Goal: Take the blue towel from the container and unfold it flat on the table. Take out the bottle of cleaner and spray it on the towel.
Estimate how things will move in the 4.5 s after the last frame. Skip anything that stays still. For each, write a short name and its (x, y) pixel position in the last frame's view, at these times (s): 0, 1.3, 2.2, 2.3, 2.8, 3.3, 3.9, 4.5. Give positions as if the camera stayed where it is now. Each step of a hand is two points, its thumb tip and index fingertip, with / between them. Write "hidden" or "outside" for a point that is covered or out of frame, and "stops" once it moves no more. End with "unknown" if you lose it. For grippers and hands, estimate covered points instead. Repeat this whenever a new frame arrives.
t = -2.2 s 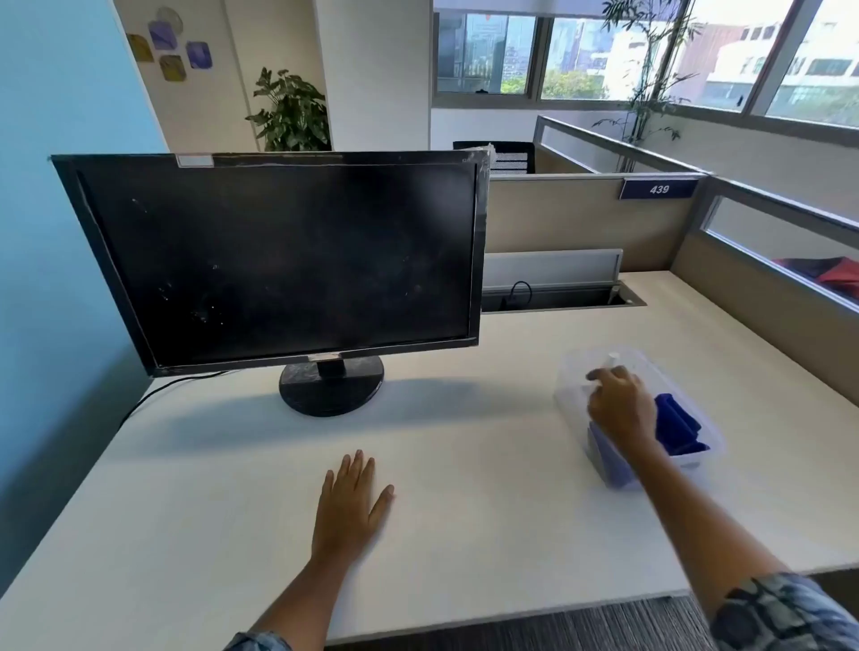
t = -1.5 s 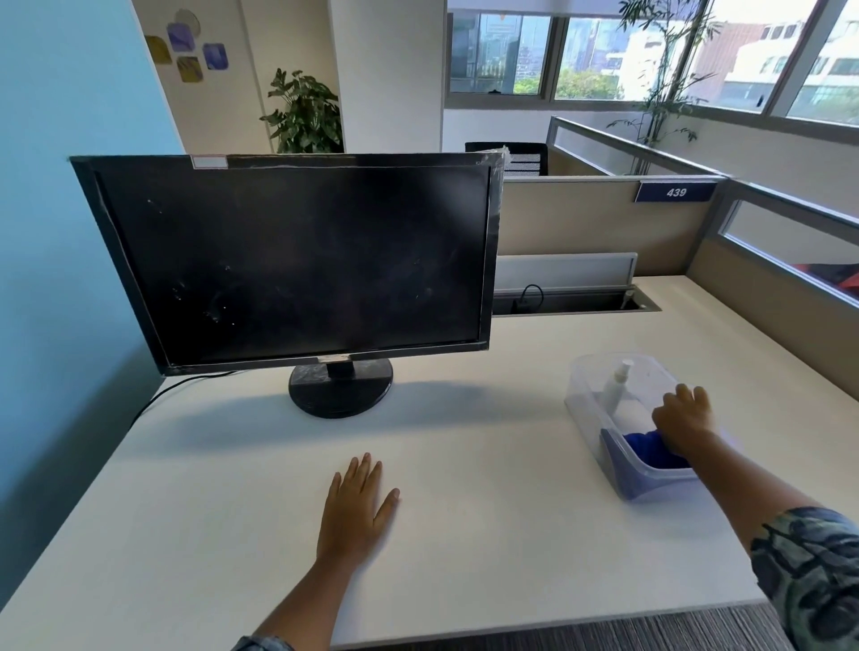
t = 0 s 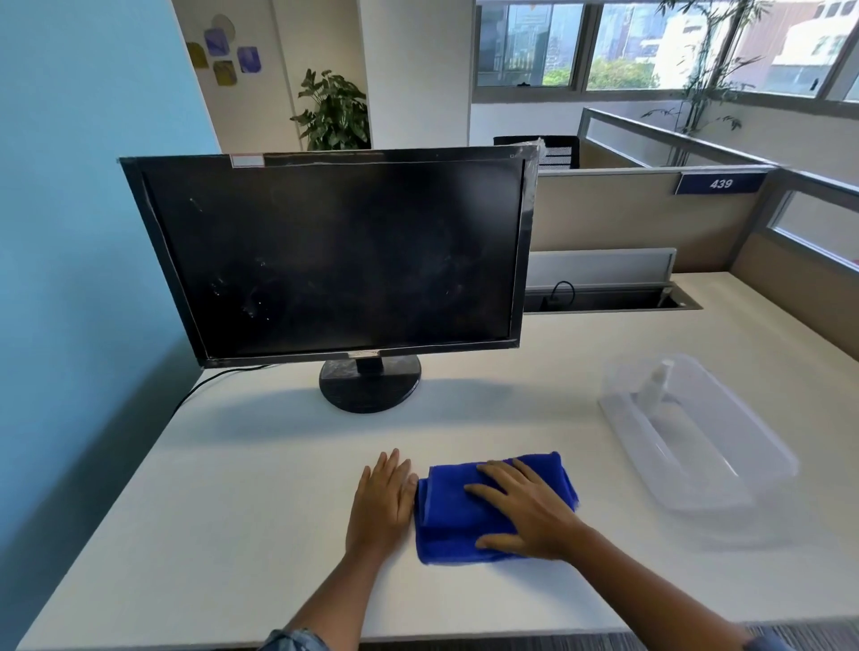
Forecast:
blue towel: (486, 510) (492, 481) stops
small white spray bottle: (654, 388) (654, 388) (631, 337) (613, 327) (434, 443) (413, 468) stops
small clear bottle cap: (666, 366) (666, 366) hidden hidden hidden (415, 441) (415, 436) (509, 325)
left hand: (406, 475)/(407, 454) (421, 481)/(405, 446) stops
right hand: (478, 536)/(472, 489) (539, 397)/(550, 363) (642, 327)/(638, 307) (622, 315)/(618, 294) (439, 414)/(431, 395) (406, 448)/(408, 423) (409, 444)/(410, 439) (507, 334)/(508, 329)

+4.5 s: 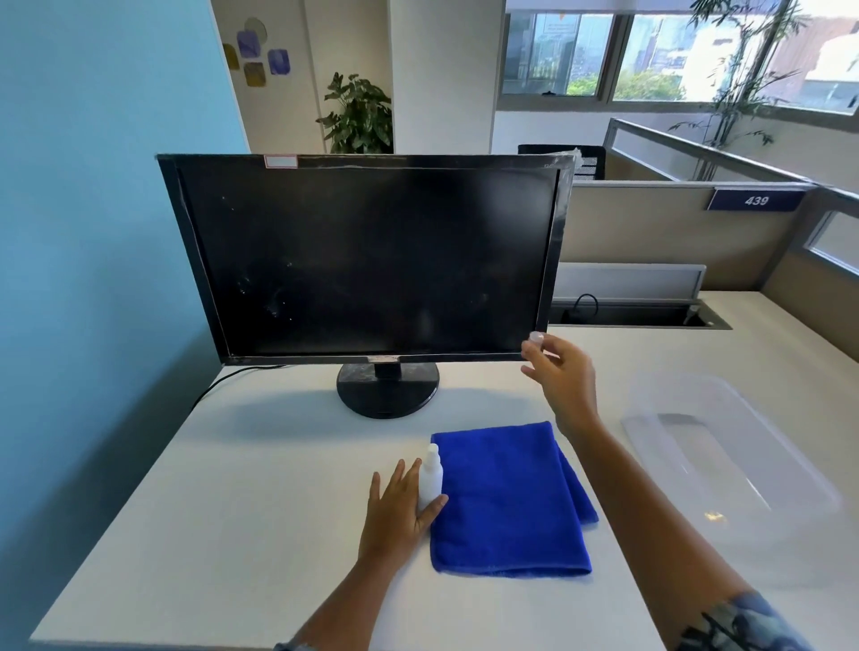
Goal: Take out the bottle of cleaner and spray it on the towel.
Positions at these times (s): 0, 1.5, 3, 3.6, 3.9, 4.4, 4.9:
small white spray bottle: (431, 479) (433, 479) (491, 501) (487, 502) (489, 504) (495, 501) (485, 498)
small clear bottle cap: (537, 338) (595, 436) stops
left hand: (442, 492)/(417, 459) (443, 496)/(425, 459) (449, 502)/(447, 469) stops
right hand: (534, 348)/(535, 342) (426, 492)/(431, 444) (486, 458)/(475, 469) (490, 454)/(475, 455) (483, 457)/(470, 467) (492, 453)/(478, 465) (484, 453)/(471, 460)

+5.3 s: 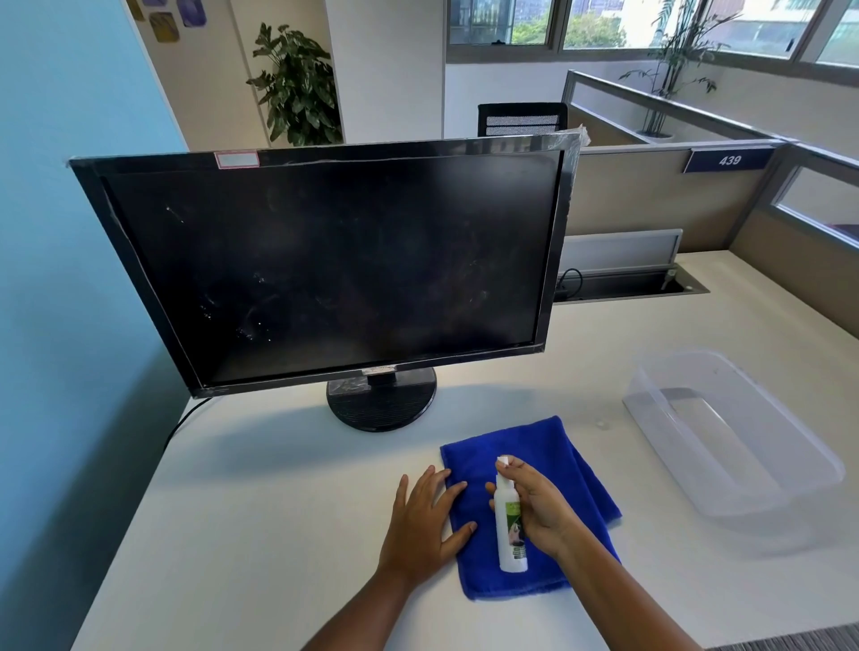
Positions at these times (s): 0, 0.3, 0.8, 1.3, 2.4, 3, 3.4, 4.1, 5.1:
small white spray bottle: (509, 518) (509, 519) (508, 521) (502, 530) (493, 511) (521, 499) (524, 496) (537, 546) (581, 486)
left hand: (472, 519)/(462, 480) (472, 519)/(462, 480) (472, 518)/(462, 480) (468, 513)/(461, 480) (484, 537)/(464, 479) stops
right hand: (491, 469)/(492, 468) (494, 467)/(487, 469) (493, 465)/(484, 469) (490, 466)/(475, 475) (480, 478)/(479, 487) (490, 436)/(492, 484) (486, 442)/(495, 484) (491, 499)/(511, 536) (547, 429)/(555, 466)

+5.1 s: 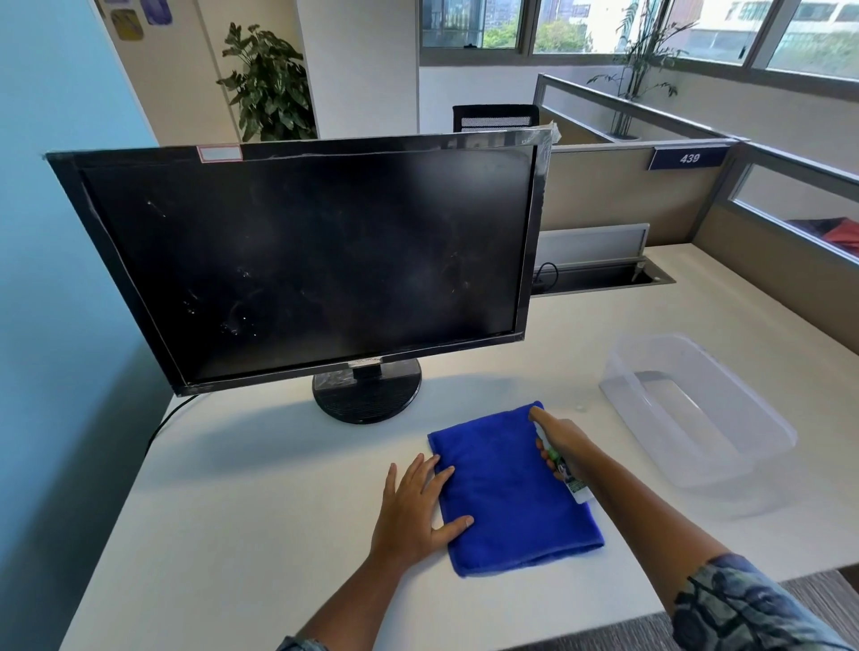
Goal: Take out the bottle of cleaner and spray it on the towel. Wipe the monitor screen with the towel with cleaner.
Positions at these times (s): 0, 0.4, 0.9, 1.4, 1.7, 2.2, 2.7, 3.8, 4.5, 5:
blue towel: (510, 490) (510, 490) (510, 490) (510, 490) (510, 490) (510, 490) (508, 484) (499, 477) (486, 428) (437, 341)
small white spray bottle: (562, 463) (548, 475) (552, 468) (609, 408) (615, 411) (618, 413) (616, 416) (616, 416) (616, 416) hidden
left hand: (470, 515)/(450, 467) (471, 515)/(451, 466) (469, 514)/(450, 467) (470, 513)/(450, 466) (470, 513)/(450, 465) (470, 513)/(450, 465) (470, 513)/(451, 464) (470, 508)/(453, 462) (441, 440)/(424, 399) (175, 146)/(162, 120)
right hand: (529, 412)/(538, 446) (507, 426)/(520, 464) (512, 410)/(528, 453) (601, 414)/(604, 390) (599, 408)/(617, 392) (597, 422)/(629, 408) (528, 468)/(572, 453) (524, 486)/(528, 417) (505, 466)/(505, 463) unknown

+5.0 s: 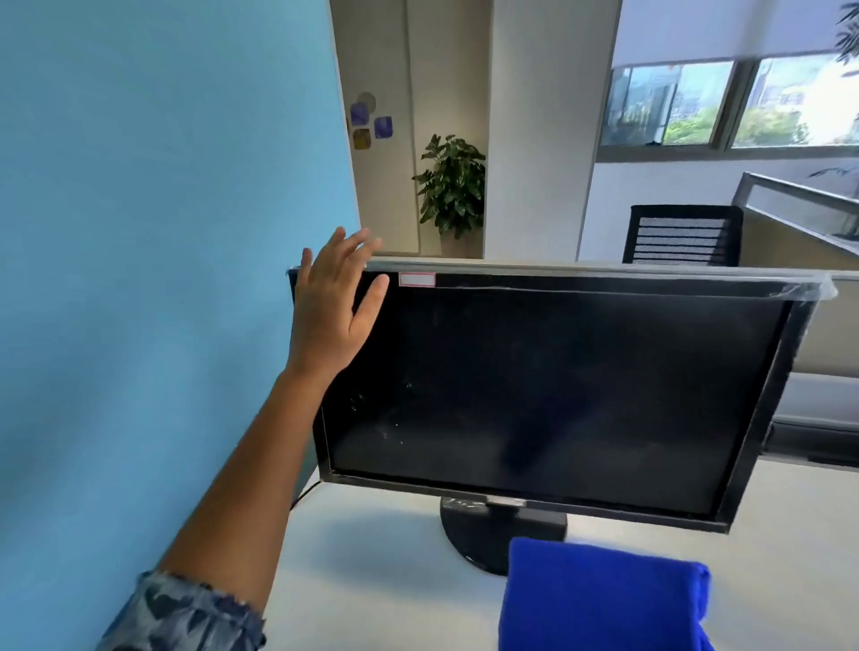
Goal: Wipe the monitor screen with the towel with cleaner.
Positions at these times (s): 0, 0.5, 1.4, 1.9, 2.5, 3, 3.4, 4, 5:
blue towel: (633, 565) (606, 397) (482, 375) (395, 367) (399, 450) (425, 418) (542, 403) (428, 430) (612, 428)
left hand: (381, 278)/(376, 252) (353, 276)/(363, 263) (344, 289)/(362, 262) (339, 277)/(363, 262) (350, 290)/(362, 265) (363, 305)/(360, 271) (363, 298)/(362, 271) (353, 285)/(361, 268) (355, 280)/(362, 268)

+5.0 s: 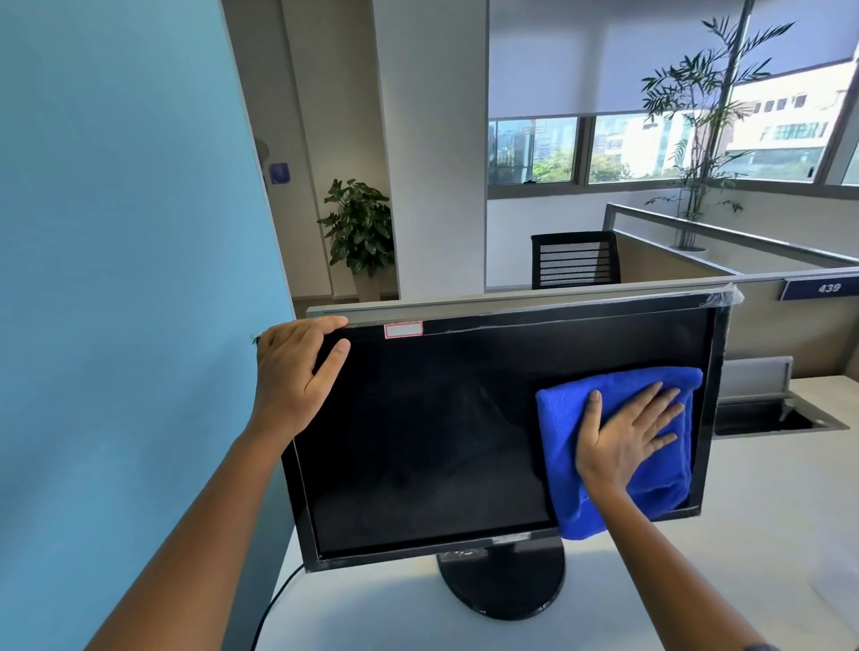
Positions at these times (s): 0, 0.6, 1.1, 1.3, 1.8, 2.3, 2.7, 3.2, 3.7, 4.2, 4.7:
blue towel: (619, 446) (420, 482) (403, 574) (445, 577) (534, 569) (436, 525) (496, 435) (634, 389) (625, 505) (615, 470) (542, 515)
right hand: (583, 389)/(652, 381) (347, 539)/(353, 455) outside/(352, 583) (403, 630)/(397, 558) (472, 580)/(500, 519) (366, 566)/(392, 491) (439, 420)/(482, 370) (605, 340)/(674, 318) (606, 461)/(664, 454) (579, 411)/(653, 408) (463, 515)/(518, 459)

